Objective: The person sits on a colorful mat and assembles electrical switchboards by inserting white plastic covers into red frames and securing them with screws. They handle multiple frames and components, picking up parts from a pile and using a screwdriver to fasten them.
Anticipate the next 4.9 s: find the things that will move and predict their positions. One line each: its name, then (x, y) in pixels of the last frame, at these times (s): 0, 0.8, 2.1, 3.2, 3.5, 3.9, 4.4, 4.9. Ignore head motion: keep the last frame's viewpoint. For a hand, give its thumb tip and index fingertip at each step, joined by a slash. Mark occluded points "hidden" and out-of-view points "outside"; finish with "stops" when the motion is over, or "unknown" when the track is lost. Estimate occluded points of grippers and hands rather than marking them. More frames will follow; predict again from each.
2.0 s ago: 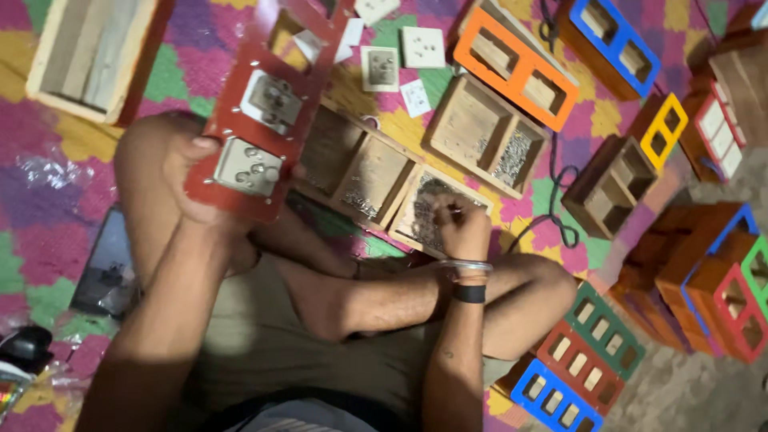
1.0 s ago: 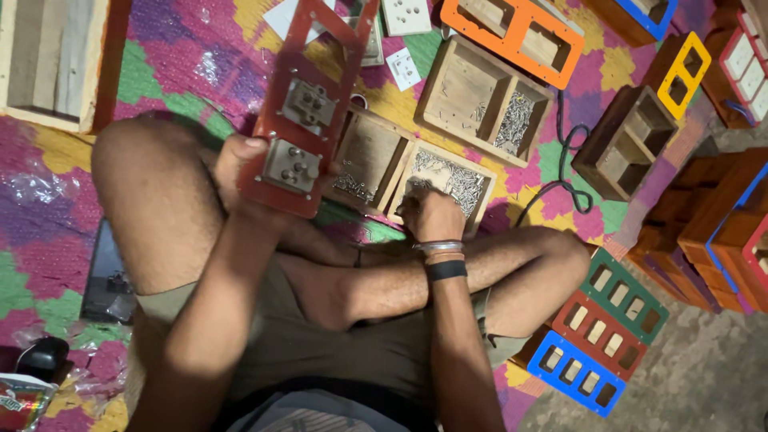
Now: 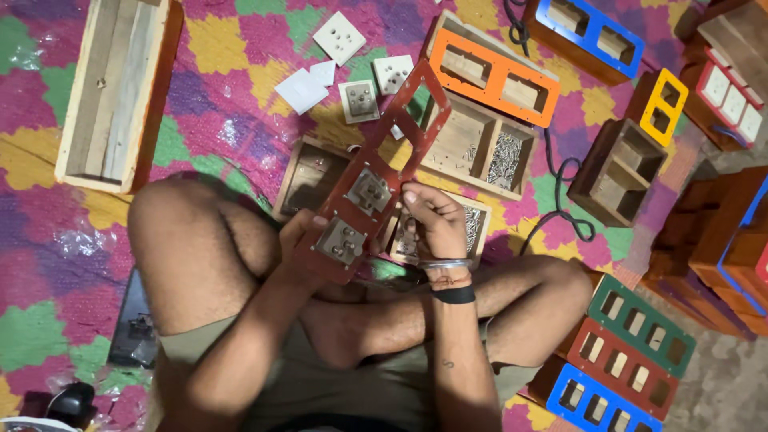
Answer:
red switchboard faceplate with fitted socket and switch: (374, 172) (379, 177) (373, 176) (364, 170) (369, 172) (351, 161) (354, 162) (381, 184)
left hand: (320, 221)/(373, 205) (326, 225)/(375, 204) (315, 216)/(373, 196) (306, 209)/(364, 189) (307, 210)/(365, 186) (292, 208)/(340, 173) (299, 209)/(351, 189) (336, 224)/(374, 211)
right hand: (408, 199)/(406, 189) (406, 199)/(403, 192) (406, 199)/(406, 191) (405, 214)/(392, 196) (416, 210)/(397, 186) (441, 236)/(445, 233) (416, 248)/(427, 243) (432, 223)/(431, 219)

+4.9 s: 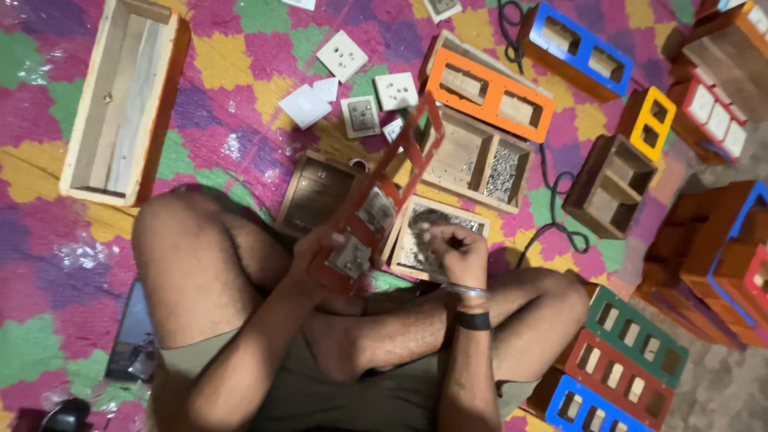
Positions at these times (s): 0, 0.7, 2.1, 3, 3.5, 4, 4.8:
red switchboard faceplate with fitted socket and switch: (382, 197) (413, 210) (415, 212) (428, 215) (411, 202) (393, 183) (401, 187)
left hand: (338, 236)/(374, 223) (377, 264)/(407, 207) (373, 272)/(405, 214) (344, 236)/(381, 222) (321, 227)/(359, 214) (311, 218)/(347, 198) (324, 218)/(356, 201)
right hand: (430, 235)/(429, 231) (422, 217)/(418, 215) (424, 213)/(432, 218) (487, 197)/(481, 192) (476, 195)/(462, 203) (433, 253)/(435, 247) (446, 241)/(446, 236)

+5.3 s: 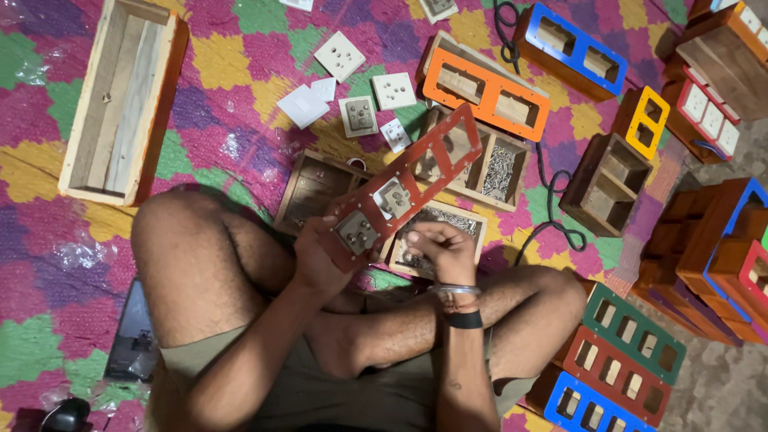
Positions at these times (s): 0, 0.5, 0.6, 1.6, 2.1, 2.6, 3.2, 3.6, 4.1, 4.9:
red switchboard faceplate with fitted socket and switch: (402, 187) (407, 187) (408, 187) (396, 181) (387, 176) (384, 177) (371, 167) (381, 179) (393, 190) (418, 205)
left hand: (330, 217)/(359, 196) (339, 222)/(365, 196) (341, 223)/(366, 195) (325, 217)/(358, 195) (311, 210)/(350, 193) (310, 212)/(345, 188) (300, 206)/(338, 182) (309, 212)/(342, 191) (336, 215)/(357, 195) (376, 235)/(397, 210)
right hand: (415, 235)/(418, 227) (404, 230)/(402, 225) (405, 229)/(402, 224) (389, 226)/(394, 219) (386, 239)/(388, 220) (391, 241)/(388, 217) (437, 246)/(437, 234) (427, 244)/(431, 240) (438, 231)/(442, 231) (411, 219)/(412, 214)

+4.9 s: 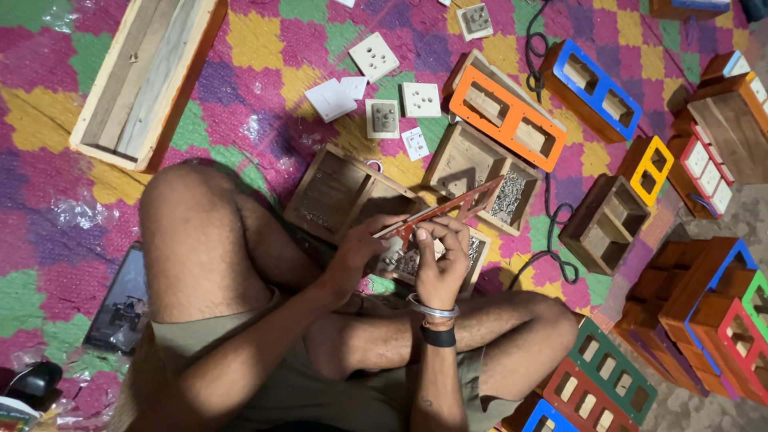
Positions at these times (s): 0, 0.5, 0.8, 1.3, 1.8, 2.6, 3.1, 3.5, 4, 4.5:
red switchboard faceplate with fitted socket and switch: (430, 220) (431, 216) (435, 219) (432, 217) (429, 215) (431, 217) (510, 282) (480, 244) (399, 197) (401, 176)
left hand: (385, 243)/(408, 221) (384, 241)/(408, 222) (387, 246)/(409, 226) (383, 244)/(404, 226) (385, 245)/(405, 228) (390, 259)/(408, 227) (437, 331)/(459, 316) (440, 306)/(470, 285) (327, 215)/(362, 196) (325, 199)/(356, 187)
right hand: (420, 232)/(422, 227) (417, 232)/(421, 228) (424, 227)/(433, 228) (423, 231)/(426, 231) (412, 236)/(419, 231) (454, 237)/(449, 229) (473, 276)/(455, 264) (458, 247)/(444, 240) (426, 260)/(426, 252) (434, 260)/(433, 255)

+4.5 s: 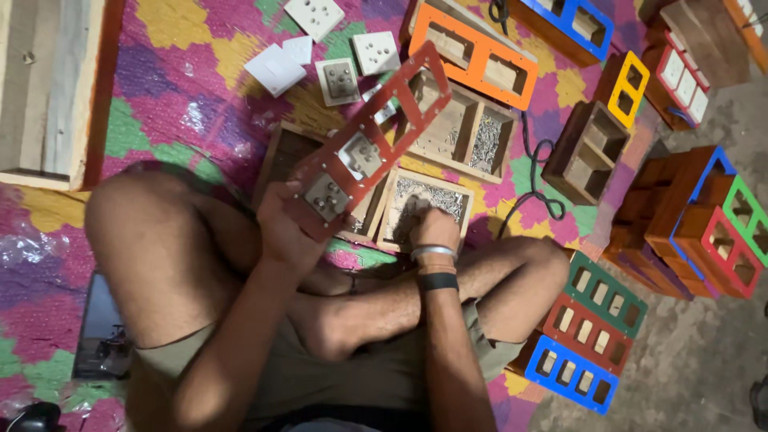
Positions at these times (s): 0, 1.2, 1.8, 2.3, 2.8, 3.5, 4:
red switchboard faceplate with fitted socket and switch: (370, 143) (424, 182) (421, 177) (426, 178) (426, 186) (423, 190) (415, 184)
left hand: (293, 182)/(324, 162) (366, 213)/(390, 186) (366, 212)/(390, 186) (372, 215)/(393, 192) (375, 220)/(394, 198) (371, 216)/(389, 196) (366, 205)/(386, 190)
right hand: (421, 220)/(419, 216) (406, 201)/(408, 193) (405, 197)/(408, 191) (406, 195)/(413, 194) (416, 192)/(427, 193) (416, 194)/(420, 192) (398, 198)/(404, 192)

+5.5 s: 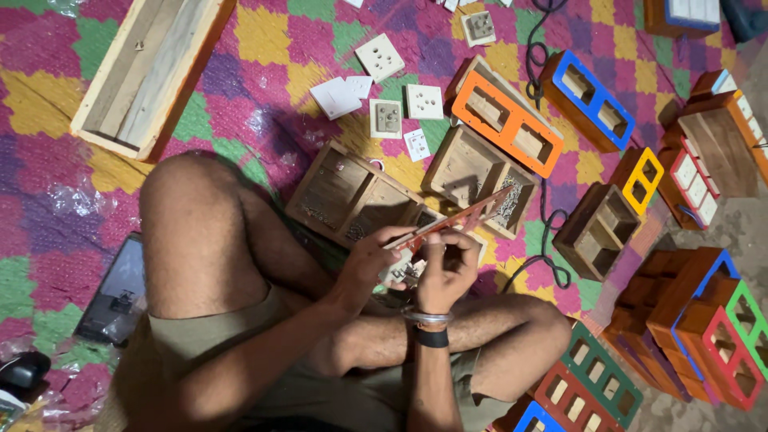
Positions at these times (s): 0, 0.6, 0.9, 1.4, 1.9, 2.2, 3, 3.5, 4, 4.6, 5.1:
red switchboard faceplate with fitted socket and switch: (446, 224) (447, 247) (434, 246) (425, 247) (431, 246) (438, 245) (430, 224) (344, 103) (269, 41) (377, 169) (392, 215)
white square switch: (335, 97) (335, 97) (335, 97) (335, 97) (335, 97) (335, 97) (335, 97) (335, 97) (333, 92) (435, 200) (423, 217)
left hand: (399, 254)/(416, 234) (384, 326)/(415, 286) (177, 321)/(160, 281) (136, 315)/(126, 277) (124, 293)/(104, 250) (264, 225)/(230, 176) (416, 267)/(415, 186) (349, 153)/(303, 85) (297, 101)/(230, 54) (362, 203)/(358, 129) (375, 244)/(388, 176)
right hand: (439, 238)/(449, 240) (358, 268)/(337, 275) (246, 321)/(237, 328) (246, 331)/(234, 332) (251, 334)/(235, 328) (319, 292)/(299, 281) (484, 241)/(472, 226) (429, 165)/(432, 166) (339, 100)/(363, 89) (443, 219)/(453, 205) (434, 235)/(440, 230)

